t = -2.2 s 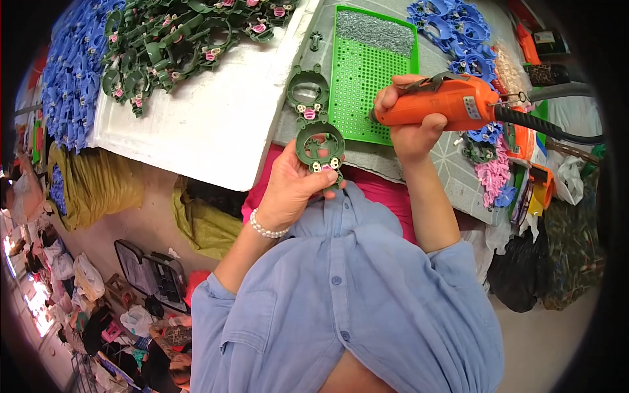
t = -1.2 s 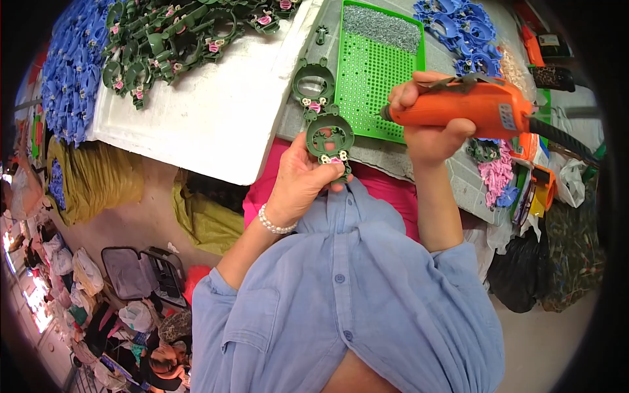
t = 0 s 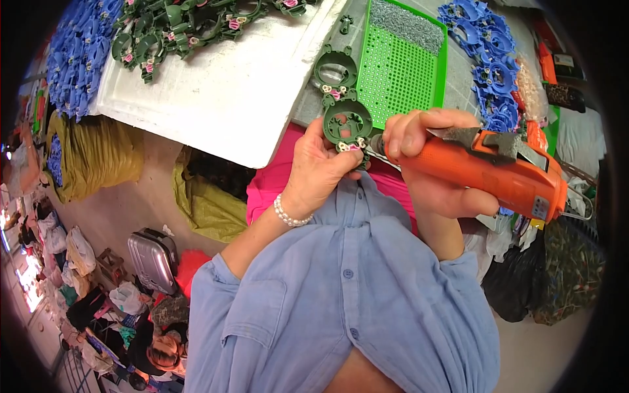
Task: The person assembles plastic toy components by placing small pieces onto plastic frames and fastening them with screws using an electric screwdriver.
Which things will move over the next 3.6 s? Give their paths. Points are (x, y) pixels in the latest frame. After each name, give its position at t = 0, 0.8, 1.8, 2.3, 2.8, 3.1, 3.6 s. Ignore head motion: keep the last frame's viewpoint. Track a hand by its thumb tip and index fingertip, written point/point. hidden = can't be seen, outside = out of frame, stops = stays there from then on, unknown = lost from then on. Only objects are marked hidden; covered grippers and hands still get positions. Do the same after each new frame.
orange electric screwdriver: (477, 169) (502, 171) (472, 131) (490, 148) (480, 212) (468, 200) (469, 202)
green plastic toy frame: (348, 129) (347, 134) (353, 139) (358, 141) (366, 141) (366, 137) (360, 136)
left hand: (361, 150)/(353, 124) (360, 149)/(352, 124) (367, 154)/(357, 132) (368, 159)/(359, 133) (375, 160)/(367, 132) (380, 157)/(369, 133) (376, 158)/(361, 129)
right hand: (493, 240)/(432, 116) (525, 234)/(479, 116) (480, 158)/(431, 97) (508, 192)/(455, 103) (495, 279)/(452, 155) (490, 273)/(436, 153) (496, 274)/(449, 158)

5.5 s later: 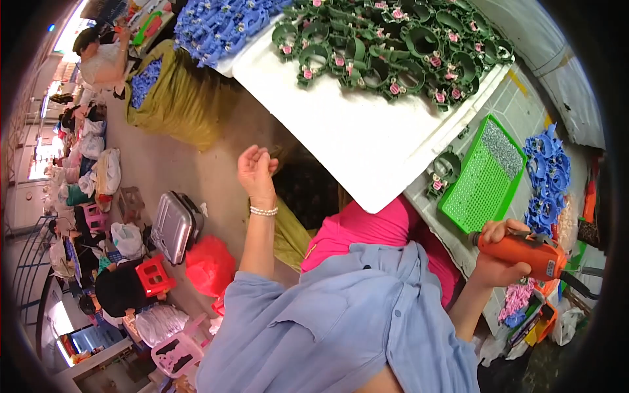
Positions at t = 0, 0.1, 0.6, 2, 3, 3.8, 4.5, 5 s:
orange electric screwdriver: (519, 252) (521, 254) (519, 256) (518, 246) (529, 285) (505, 292) (511, 291) (506, 284)
green plastic toy frame: (313, 61) (313, 61) (310, 61) (429, 224) (435, 223) stops
left hand: (266, 155)/(259, 149) (270, 120)/(261, 110) (315, 72)/(299, 66) (434, 237)/(438, 222) (436, 242)/(440, 214) stops
right hand: (528, 278)/(515, 221) (526, 281)/(515, 224) (524, 277)/(512, 224) (517, 265)/(503, 211) (519, 334)/(527, 247) (513, 307)/(508, 254) (510, 341)/(514, 258) (506, 318)/(504, 247)

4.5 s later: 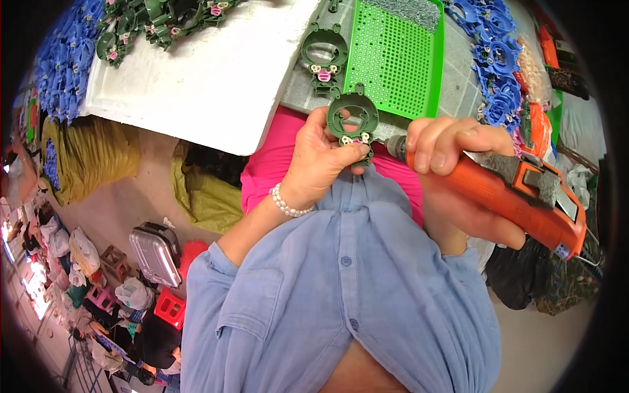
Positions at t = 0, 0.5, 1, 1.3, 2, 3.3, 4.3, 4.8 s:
orange electric screwdriver: (493, 192) (479, 181) (474, 172) (471, 170) (464, 194) (493, 93) (510, 61) (500, 65)
green plastic toy frame: (353, 123) (351, 124) (352, 123) (352, 122) (352, 121) (344, 114) (359, 79) (343, 75)
right hand: (516, 266)/(477, 136) (499, 234)/(450, 121) (502, 237)/(436, 115) (499, 235)/(433, 113) (475, 265)/(431, 142) (513, 117)/(451, 47) (518, 100)/(465, 23) (520, 90)/(463, 25)

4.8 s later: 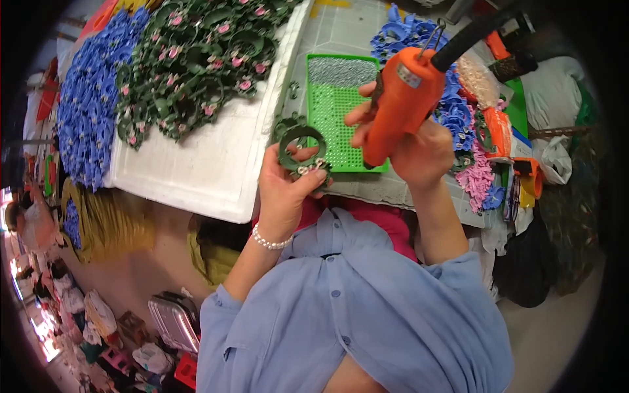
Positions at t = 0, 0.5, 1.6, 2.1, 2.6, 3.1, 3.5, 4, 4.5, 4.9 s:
orange electric screwdriver: (401, 106) (403, 127) (409, 137) (388, 200) (381, 201) (387, 198) (440, 181) (488, 131) (502, 134) (503, 131)
green plastic toy frame: (303, 153) (316, 158) (315, 170) (324, 168) (326, 171) (324, 168) (336, 164) (400, 136) (414, 134) (415, 131)
left hand: (322, 171)/(298, 148) (331, 178)/(304, 152) (330, 187)/(310, 165) (334, 186)/(313, 165) (336, 192)/(313, 168) (335, 189)/(312, 165) (344, 184)/(327, 161) (403, 151)/(391, 132) (416, 152)/(406, 128) (418, 150)/(410, 127)
right hand: (419, 118)/(370, 87) (470, 139)/(373, 110) (440, 169)/(370, 109) (452, 240)/(375, 155) (440, 237)/(372, 162) (453, 234)/(381, 158) (490, 223)/(428, 136) (485, 136)/(449, 105) (483, 136)/(464, 126) (497, 139)/(459, 107)

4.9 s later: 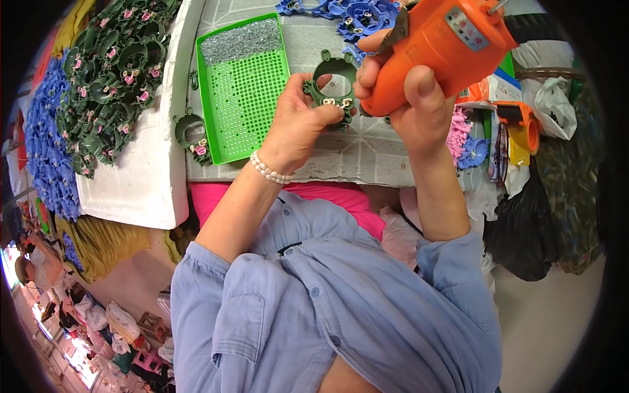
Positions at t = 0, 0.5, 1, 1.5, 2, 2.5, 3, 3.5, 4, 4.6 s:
orange electric screwdriver: (434, 56) (420, 47) (446, 62) (314, 14) (164, 28) stops
green plastic toy frame: (333, 85) (339, 88) (324, 82) (249, 100) (238, 103) (221, 120) (215, 147) (211, 158) (205, 162) (201, 161)
left hand: (340, 109)/(328, 81) (342, 106)/(333, 82) (324, 103)/(313, 76) (262, 121)/(243, 95) (255, 125)/(224, 101) (238, 138)/(211, 116) (226, 166)/(207, 140) (219, 177)/(204, 149) (212, 181)/(202, 154) (208, 181)/(196, 152)
right hand: (425, 73)/(367, 39) (445, 75)/(363, 41) (504, 97)/(401, 34) (313, 26)/(302, 20) (289, 90)/(310, 45) (280, 133)/(276, 127) (361, 115)/(363, 107) (353, 122)/(357, 119) (260, 98)/(259, 94) (259, 95)/(257, 94)

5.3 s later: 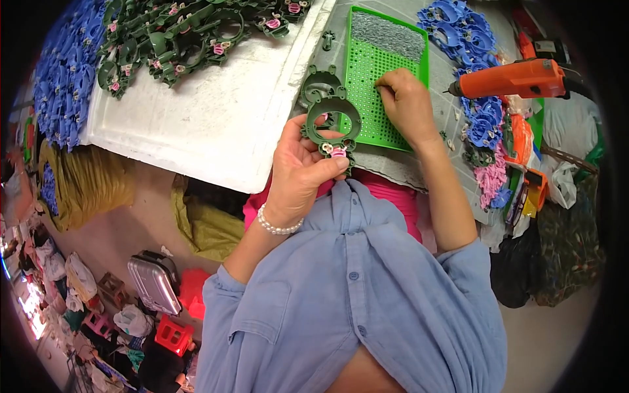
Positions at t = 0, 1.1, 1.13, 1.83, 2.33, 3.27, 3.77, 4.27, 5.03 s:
green plastic toy frame: (334, 127) (340, 135) (345, 136) (349, 156) (347, 157) (333, 149) (336, 151) (340, 152) (358, 153)
small cream plastic piece: (450, 145) (450, 145) (450, 145) (450, 145) (450, 145) (450, 145) (450, 145) (442, 159) (482, 208)
small cream plastic piece: (460, 117) (460, 117) (460, 117) (460, 117) (460, 117) (450, 119) (483, 151) hidden hidden
left hand: (345, 160)/(323, 117) (351, 166)/(331, 123) (354, 166)/(334, 123) (364, 180)/(351, 141) (359, 181)/(349, 142) (344, 174)/(333, 135) (347, 176)/(336, 137) (349, 176)/(339, 138) (364, 181)/(360, 145)
right hand: (384, 87)/(382, 84) (380, 118)/(371, 111) (379, 118)/(367, 114) (377, 154)/(366, 150) (443, 150)/(448, 147) (448, 126)/(449, 115) (473, 154)/(474, 146) (448, 166)/(451, 163) (482, 215)/(486, 210)

